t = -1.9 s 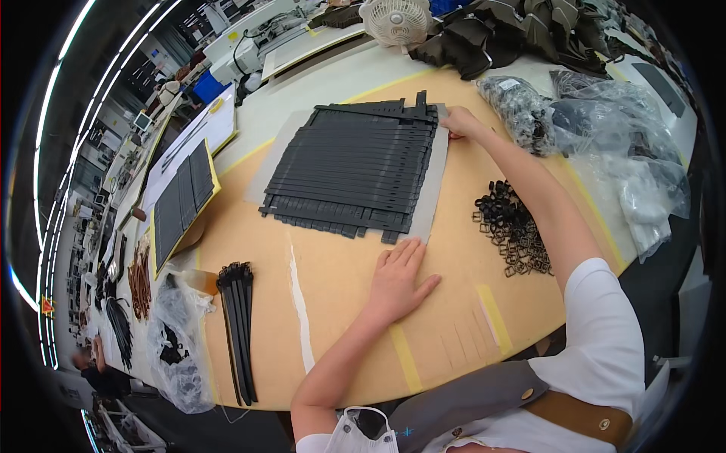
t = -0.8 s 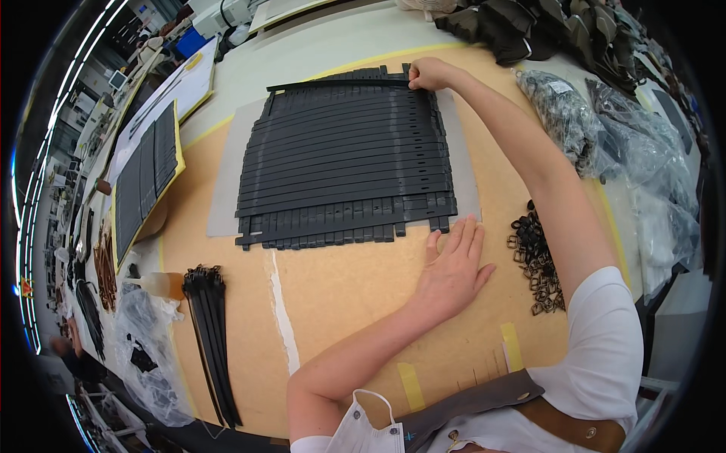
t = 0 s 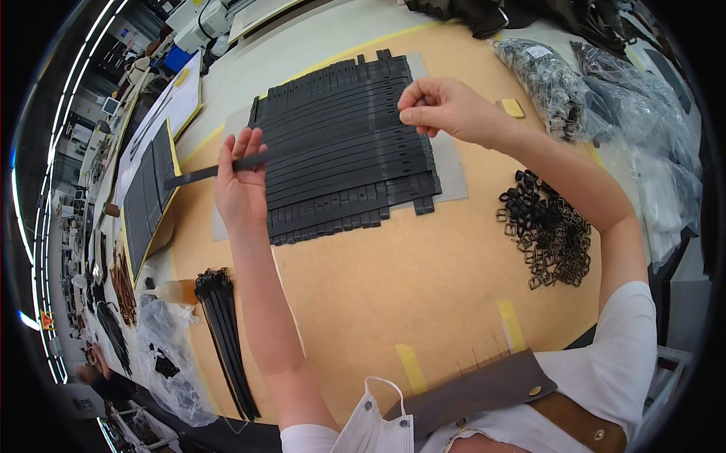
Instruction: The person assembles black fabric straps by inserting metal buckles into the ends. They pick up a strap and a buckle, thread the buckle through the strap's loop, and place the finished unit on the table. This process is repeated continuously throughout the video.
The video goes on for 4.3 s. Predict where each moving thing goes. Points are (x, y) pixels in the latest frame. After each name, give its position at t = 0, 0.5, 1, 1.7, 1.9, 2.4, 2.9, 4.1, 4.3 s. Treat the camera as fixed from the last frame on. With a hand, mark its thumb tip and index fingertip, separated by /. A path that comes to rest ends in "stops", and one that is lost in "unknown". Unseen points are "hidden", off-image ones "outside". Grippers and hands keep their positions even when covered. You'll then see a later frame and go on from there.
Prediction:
black strap: (301, 147) (310, 193) (313, 224) (310, 258) (336, 301) (399, 347) (424, 390) (409, 389) (412, 384)
black strap: (340, 190) (340, 190) (325, 218) (330, 254) (358, 291) (368, 327) (367, 307) stops
small black keeper loop: hidden hidden hidden hidden hidden hidden (532, 230) (451, 299) (448, 306)
left hand: (220, 148)/(236, 137) (231, 189)/(235, 182) (231, 227)/(202, 227) (301, 251)/(306, 229) (293, 296)/(306, 274) (418, 326)/(421, 301) (457, 329)/(459, 313) (458, 311)/(451, 295) (455, 313)/(451, 300)
right hand: (403, 117)/(404, 114) (401, 170)/(404, 166) (414, 203)/(419, 190) (425, 251)/(433, 239) (459, 277)/(467, 264) (447, 298)/(449, 286) (530, 233)/(542, 226) (458, 303)/(450, 279) (455, 309)/(449, 287)

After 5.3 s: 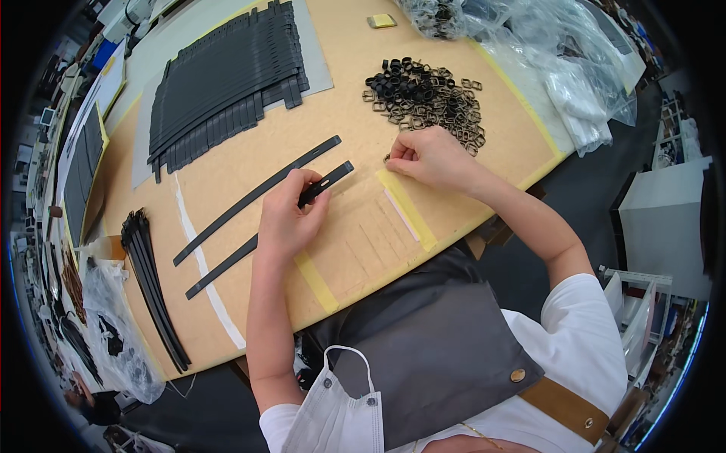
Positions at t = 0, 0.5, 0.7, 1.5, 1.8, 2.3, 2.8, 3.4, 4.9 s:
small black keeper loop: (309, 194) (308, 193) (307, 193) (306, 202) (314, 206) (318, 208) (311, 200) (321, 197) (327, 203)
metal buckle: (389, 159) (385, 159) (378, 159) (343, 184) (330, 198) (336, 197) (329, 190) (341, 186) (358, 179)
left hand: (326, 193)/(317, 181) (326, 192)/(317, 183) (325, 192)/(315, 181) (324, 202)/(316, 190) (332, 206)/(324, 193) (335, 208)/(328, 195) (329, 198)/(320, 184) (332, 204)/(322, 188) (334, 207)/(322, 197)
right hand: (394, 163)/(401, 160) (395, 162)/(391, 156) (384, 162)/(384, 156) (346, 189)/(347, 182) (339, 204)/(336, 193) (344, 203)/(342, 189) (332, 190)/(330, 175) (337, 179)/(327, 179) (335, 192)/(346, 201)

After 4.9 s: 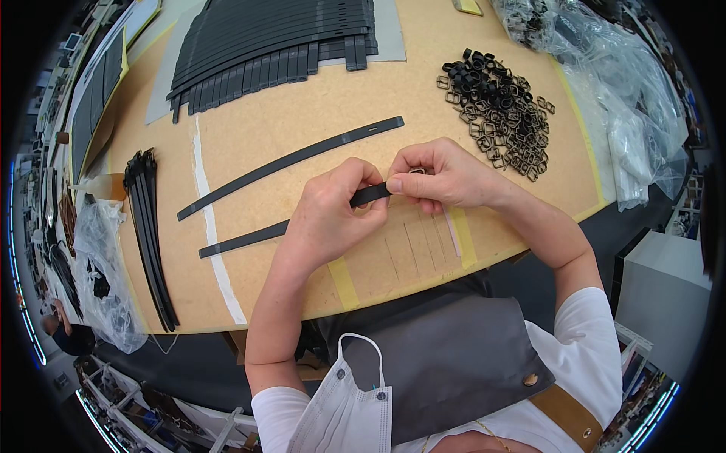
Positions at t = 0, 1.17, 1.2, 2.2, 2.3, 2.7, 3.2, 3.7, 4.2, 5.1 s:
small black keeper loop: (374, 193) (373, 194) (374, 194) (383, 201) (384, 201) (386, 200) (388, 198) hidden hidden hidden
metal buckle: (416, 174) (417, 173) (417, 173) (420, 184) (423, 184) (416, 190) (408, 189) (412, 197) (408, 194) hidden
left hand: (381, 198)/(371, 184) (384, 199)/(377, 183) (385, 200)/(377, 183) (388, 204)/(384, 192) (390, 205)/(386, 193) (381, 210)/(391, 177) (371, 206)/(371, 187) (406, 217)/(383, 229) (377, 214)/(369, 227) (335, 209)/(339, 196)
right hand: (389, 184)/(395, 194) (389, 184)/(397, 194) (389, 184)/(397, 194) (395, 197)/(396, 206) (397, 197)/(396, 206) (391, 202)/(394, 205) (398, 204)/(393, 199) (394, 219)/(407, 224) (381, 218)/(389, 225) (392, 161)/(400, 156)

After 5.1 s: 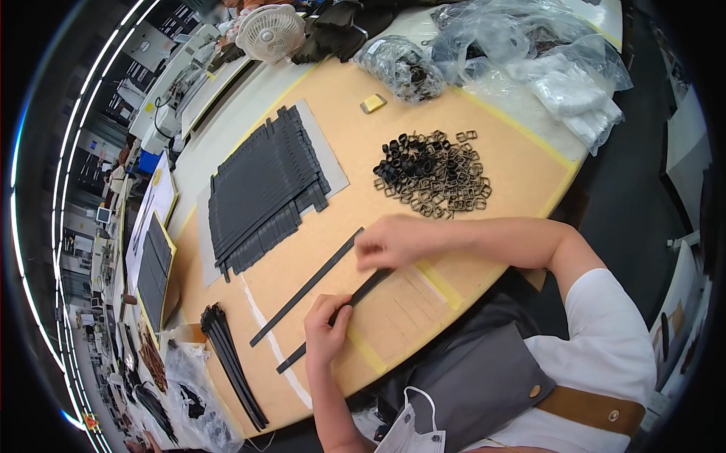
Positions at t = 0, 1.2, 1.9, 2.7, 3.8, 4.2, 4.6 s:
black strap: (306, 287) (305, 291) (305, 296) (324, 306) (318, 298) (321, 303) (315, 302)
small black keeper loop: hidden (374, 196) (352, 232) (361, 262) (352, 260) (344, 273) (338, 271)
left hand: (349, 307)/(349, 298) (347, 263)/(339, 259) (344, 259)/(337, 247) (368, 267)/(352, 249) (362, 269)/(346, 255) (361, 268)/(352, 262) (352, 269)/(345, 263)
right hand: (365, 261)/(373, 254) (379, 201)/(370, 192) (355, 234)/(347, 235) (361, 262)/(362, 261) (361, 249)/(369, 250) (362, 256)/(369, 257) (374, 200)/(379, 203)

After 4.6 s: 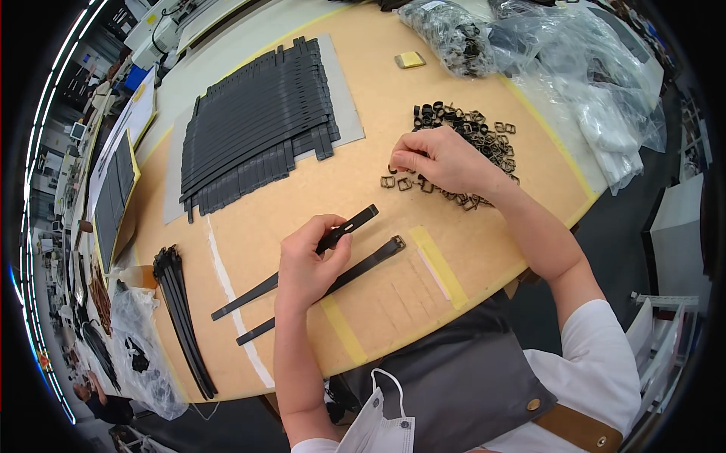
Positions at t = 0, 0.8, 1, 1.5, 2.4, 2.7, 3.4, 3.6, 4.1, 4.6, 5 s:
black strap: (294, 267) (291, 271) (292, 269) (289, 269) (281, 270) (282, 271) (293, 278) (295, 276) (293, 283) (295, 281) (292, 273)
small black keeper loop: (332, 237) (331, 234) (332, 233) (331, 232) (338, 228) (335, 228) (350, 239) (349, 238) (337, 240) (334, 248) (332, 237)
metal buckle: (388, 181) hidden hidden hidden (391, 202) (384, 194) (385, 228) (382, 223) (368, 229) (366, 238) (367, 209)
left hand: (349, 238)/(342, 228) (349, 235)/(338, 225) (349, 233)/(339, 224) (348, 233)/(336, 224) (354, 231)/(341, 222) (350, 231)/(337, 223) (373, 237)/(363, 226) (368, 234)/(365, 226) (363, 238)/(364, 239) (360, 243)/(360, 245) (351, 235)/(340, 220)
right hand: (397, 164)/(398, 168) (382, 187)/(385, 183) (379, 185)/(382, 181) (375, 209)/(373, 202) (397, 201)/(399, 195) (384, 203)/(385, 196) (375, 218)/(371, 208) (379, 215)/(376, 201) (371, 214)/(364, 206) (369, 228)/(359, 228) (376, 193)/(370, 198)

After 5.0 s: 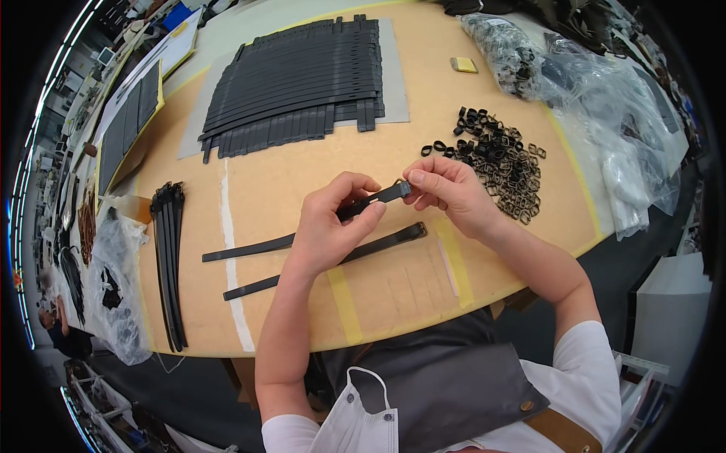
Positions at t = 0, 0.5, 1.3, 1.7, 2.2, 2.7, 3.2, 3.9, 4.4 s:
black strap: (309, 233) (308, 236) (317, 246) (318, 234) (318, 227) (324, 242) stops
small black keeper loop: (360, 206) (363, 211) (378, 221) (375, 218) (368, 206) (389, 229) (396, 225) (386, 228) (386, 228)
metal buckle: (403, 187) (400, 196) (398, 214) (398, 208) (395, 197) (423, 212) (429, 209) stops
left hand: (380, 208)/(372, 192) (383, 212)/(373, 203) (393, 225)/(386, 215) (394, 222)/(385, 209) (377, 214)/(371, 203) (399, 233)/(396, 219) (390, 233)/(385, 220) stops
right hand: (415, 174)/(406, 178) (407, 195)/(405, 188) (399, 217)/(400, 203) (398, 214)/(402, 198) (428, 182)/(404, 180) (399, 224)/(398, 228) (403, 219)/(403, 225) stops

